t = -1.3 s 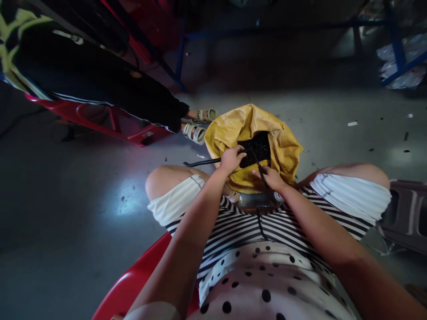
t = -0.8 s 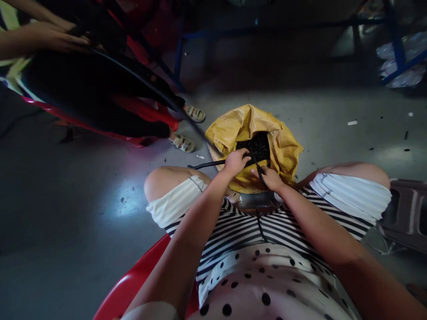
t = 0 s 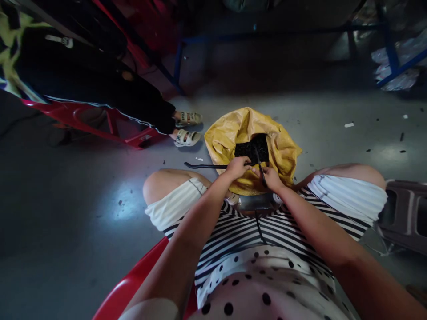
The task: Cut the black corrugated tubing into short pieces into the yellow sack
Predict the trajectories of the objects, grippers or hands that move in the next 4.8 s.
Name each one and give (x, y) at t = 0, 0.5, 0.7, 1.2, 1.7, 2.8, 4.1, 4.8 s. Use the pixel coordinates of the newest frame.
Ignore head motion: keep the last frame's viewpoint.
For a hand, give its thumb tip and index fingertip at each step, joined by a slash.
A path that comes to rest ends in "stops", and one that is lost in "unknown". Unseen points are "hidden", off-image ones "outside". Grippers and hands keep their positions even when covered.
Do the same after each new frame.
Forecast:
left hand: (251, 167)/(252, 165) (243, 157)/(245, 153) (245, 156)/(246, 153) (247, 157)/(247, 153) (248, 159)/(249, 155) (247, 166)/(248, 163) (244, 154)/(246, 150) (246, 162)/(249, 158)

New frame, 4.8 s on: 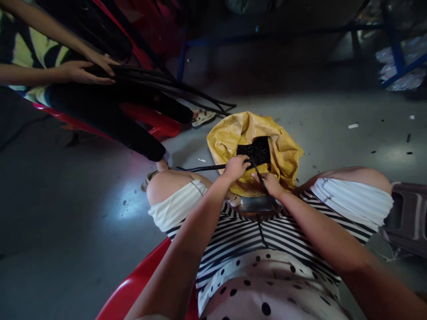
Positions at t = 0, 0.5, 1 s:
dark scissors: (260, 177) (268, 170) (265, 170)
left hand: (248, 163)/(251, 159) (256, 173)/(258, 170) (244, 155)/(246, 151)
right hand: (249, 173)/(261, 183) (254, 169)/(262, 176) (256, 167)/(262, 173)

